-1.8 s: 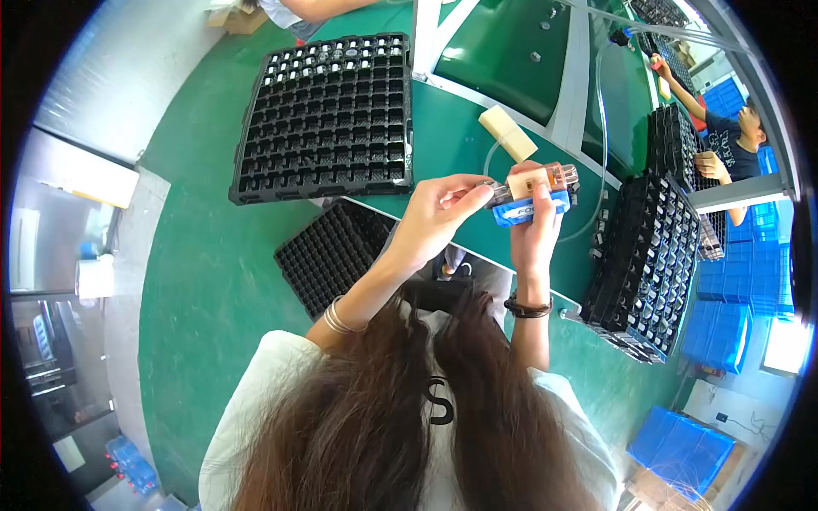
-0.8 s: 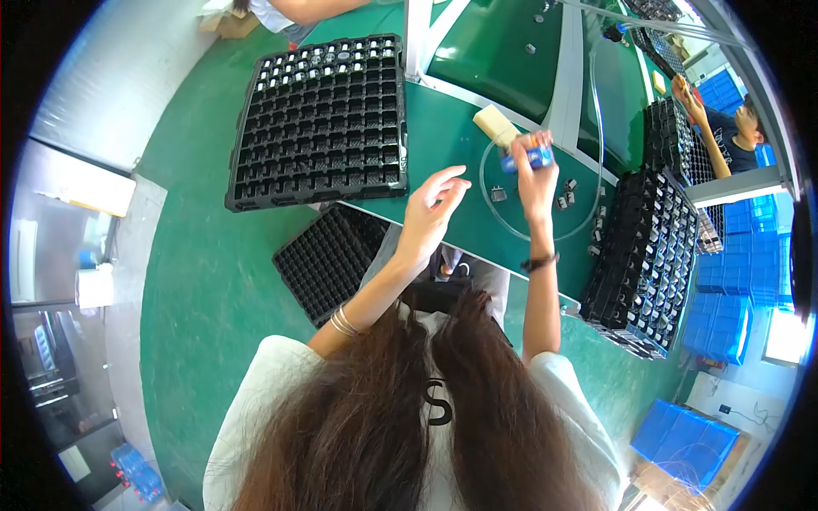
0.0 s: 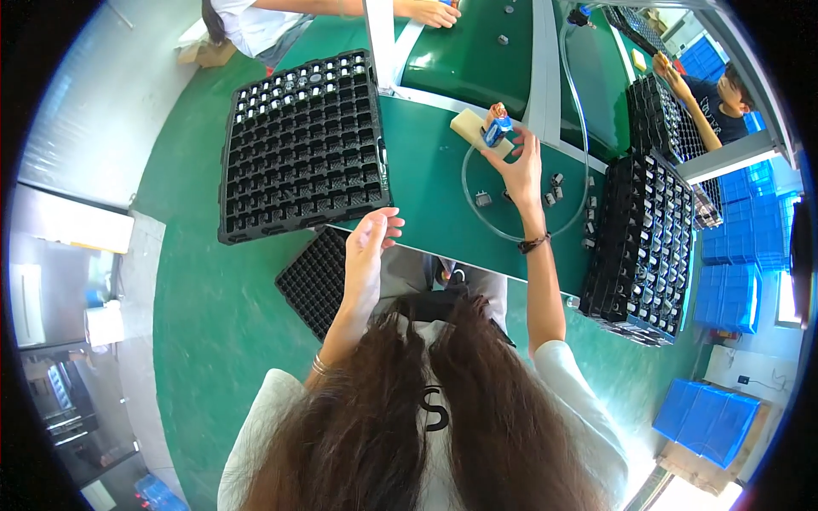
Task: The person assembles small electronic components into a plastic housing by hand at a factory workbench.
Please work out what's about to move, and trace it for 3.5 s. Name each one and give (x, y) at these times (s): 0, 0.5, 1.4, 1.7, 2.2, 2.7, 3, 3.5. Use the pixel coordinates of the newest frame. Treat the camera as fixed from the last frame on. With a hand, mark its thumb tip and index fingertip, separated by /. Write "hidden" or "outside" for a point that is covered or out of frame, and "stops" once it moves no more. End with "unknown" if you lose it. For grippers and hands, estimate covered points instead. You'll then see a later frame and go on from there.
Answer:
blue battery tester with tan socket: (497, 125) (500, 127) (507, 67) (505, 59) (514, 71) (505, 191) (497, 214) (488, 219)
small gray plug component: hidden hidden hidden (328, 92) (372, 122) (454, 192) (460, 214) (458, 217)
left hand: (381, 216)/(397, 213) (374, 209)/(388, 208) (322, 93)/(316, 93) (331, 91)/(321, 94) (362, 115)/(372, 113) (442, 192)/(447, 181) (454, 216)/(459, 203) (456, 222)/(458, 207)
right hand: (488, 155)/(516, 130) (482, 142)/(507, 121) (493, 66)/(508, 64) (493, 57)/(506, 55) (509, 60)/(511, 65) (509, 176)/(499, 166) (499, 203)/(490, 185) (483, 212)/(474, 199)

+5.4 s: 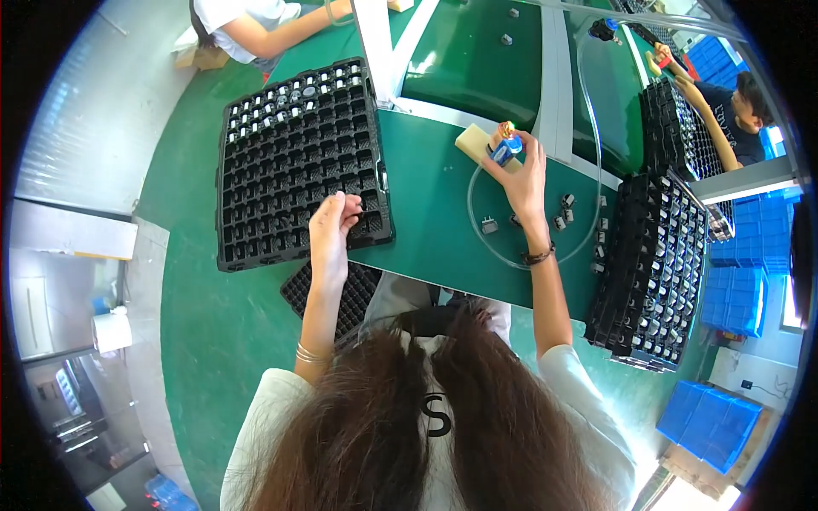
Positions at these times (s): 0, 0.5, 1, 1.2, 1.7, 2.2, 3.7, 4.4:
blue battery tester with tan socket: (506, 143) (507, 145) (504, 144) (506, 145) (506, 110) (510, 146) (529, 70) (501, 223)
small gray plug component: hidden hidden (301, 100) (326, 128) (405, 230) (400, 243) (402, 243) (478, 201)
left hand: (338, 195)/(350, 203) (312, 105)/(303, 104) (303, 98)/(295, 96) (319, 122)/(327, 118) (391, 223)/(407, 214) (384, 233)/(401, 225) (383, 243)/(395, 231) (458, 231)/(461, 213)
right hand: (491, 159)/(518, 133) (493, 161)/(519, 135) (490, 165)/(517, 141) (489, 157)/(510, 136) (486, 120)/(500, 105) (489, 154)/(506, 138) (515, 61)/(522, 65) (514, 207)/(492, 191)

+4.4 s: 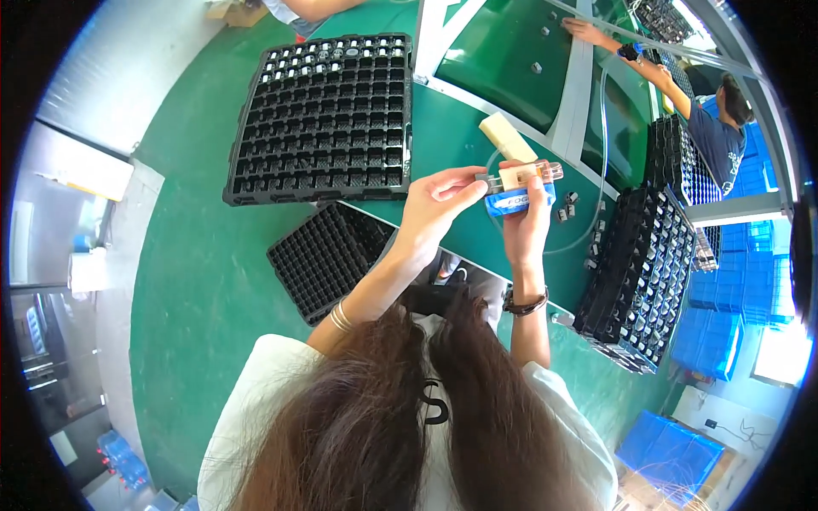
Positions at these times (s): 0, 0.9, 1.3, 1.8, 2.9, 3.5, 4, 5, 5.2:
blue battery tester with tan socket: (521, 188) (531, 140) (525, 133) (523, 132) (552, 72) (527, 178) (521, 209) (528, 128) (524, 130)
small gray plug component: (488, 184) hidden hidden hidden (537, 56) stops
small gray plug component: hidden hidden hidden hidden (373, 101) (495, 172) (488, 192) hidden hidden
left hand: (483, 186)/(486, 174) (423, 195)/(433, 185) (388, 188)/(401, 180) (347, 154)/(359, 150) (375, 77)/(380, 72) (486, 175)/(489, 163) (488, 206)/(489, 190) (424, 198)/(438, 192) (403, 194)/(417, 188)
right hand: (536, 174)/(517, 160) (520, 138)/(538, 127) (505, 153)/(545, 134) (502, 133)/(525, 122) (541, 62)/(550, 68) (545, 166)/(532, 150) (533, 195)/(519, 181) (508, 131)/(526, 128) (513, 154)/(543, 132)

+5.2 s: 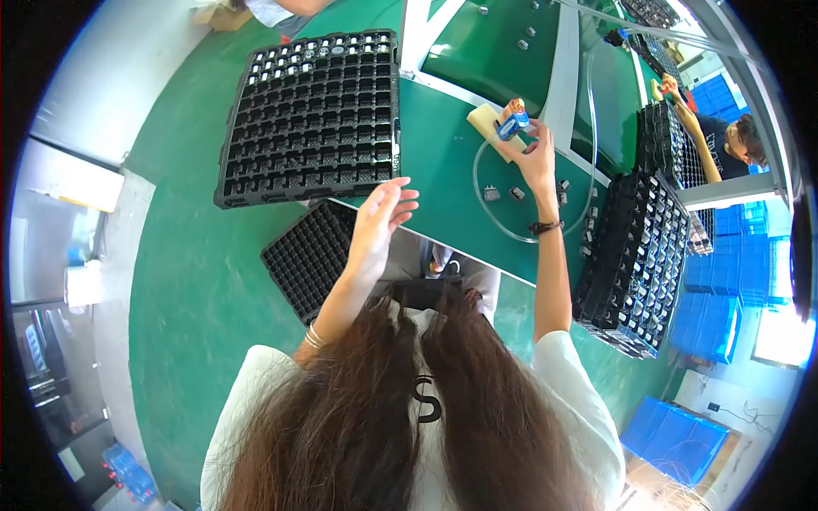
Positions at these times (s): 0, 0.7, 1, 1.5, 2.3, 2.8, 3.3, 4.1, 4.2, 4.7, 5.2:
blue battery tester with tan socket: (513, 120) (514, 98) (529, 62) (534, 55) (532, 188) (528, 206) (517, 212) (512, 205) (513, 203) (519, 130) (515, 123)
small gray plug component: hidden hidden hidden (313, 62) (494, 177) (495, 199) (484, 203) (482, 202) (482, 200) hidden hidden
left hand: (394, 188)/(408, 182) (318, 109)/(319, 102) (306, 72)/(293, 73) (309, 61)/(305, 62) (496, 179)/(504, 168) (499, 200)/(504, 188) (488, 209)/(488, 193) (478, 202)/(483, 192) (476, 202)/(480, 192) (419, 184)/(429, 176) (317, 138)/(323, 130)
right hand: (502, 145)/(531, 122) (496, 103)/(507, 97) (514, 62)/(526, 62) (518, 53)/(532, 55) (545, 176)/(531, 159) (549, 195)/(530, 175) (520, 200)/(506, 189) (516, 195)/(502, 186) (519, 195)/(506, 183) (505, 128)/(517, 130) (504, 167)/(534, 143)

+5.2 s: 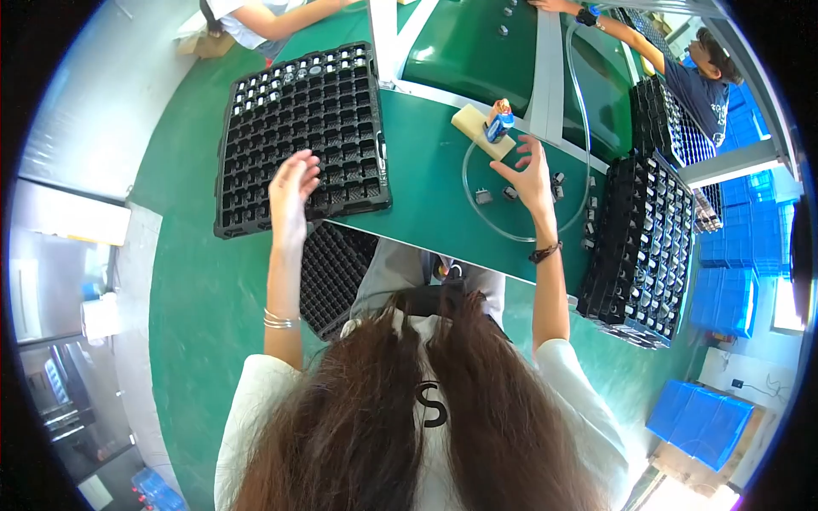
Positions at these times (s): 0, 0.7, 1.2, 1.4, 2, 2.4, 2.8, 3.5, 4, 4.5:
blue battery tester with tan socket: (500, 120) (507, 65) (505, 49) (521, 53) (518, 167) (507, 184) (489, 199) (478, 209) (506, 125) (498, 123)
small gray plug component: hidden hidden (283, 91) (357, 106) (453, 164) (457, 189) (457, 194) (446, 207) hidden hidden
left hand: (302, 163)/(308, 153) (278, 96)/(261, 97) (276, 87)/(275, 87) (344, 102)/(354, 96) (469, 167)/(474, 157) (452, 172)/(468, 174) (450, 166)/(452, 198) (433, 184)/(452, 206) (391, 194)/(416, 195) (310, 205)/(326, 197)
right hand: (494, 167)/(522, 138) (489, 64)/(503, 67) (492, 49)/(505, 52) (504, 49)/(524, 49) (529, 155)/(512, 140) (512, 175)/(500, 155) (489, 192)/(482, 170) (468, 204)/(461, 186) (488, 124)/(503, 124) (491, 156)/(520, 132)

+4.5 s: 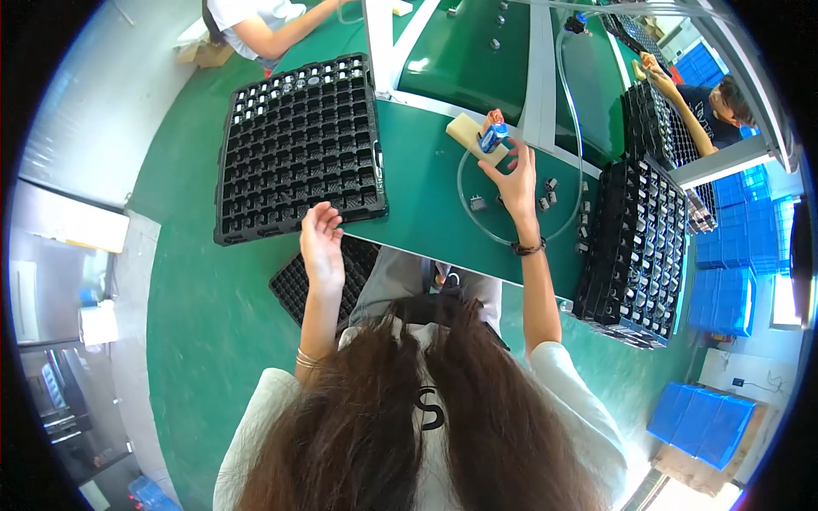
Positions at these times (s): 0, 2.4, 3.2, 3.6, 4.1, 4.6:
blue battery tester with tan socket: (492, 132) (496, 128) (505, 81) (507, 63) (515, 69) (498, 188)
small gray plug component: hidden hidden hidden hidden (327, 119) (439, 199)
left hand: (309, 213)/(324, 206) (286, 234)/(295, 226) (270, 136)/(267, 135) (263, 112)/(252, 117) (316, 116)/(325, 109) (423, 192)/(430, 180)
right hand: (485, 164)/(513, 140) (483, 135)/(499, 131) (488, 81)/(499, 84) (497, 62)/(508, 62) (511, 62)/(515, 63) (501, 168)/(491, 156)

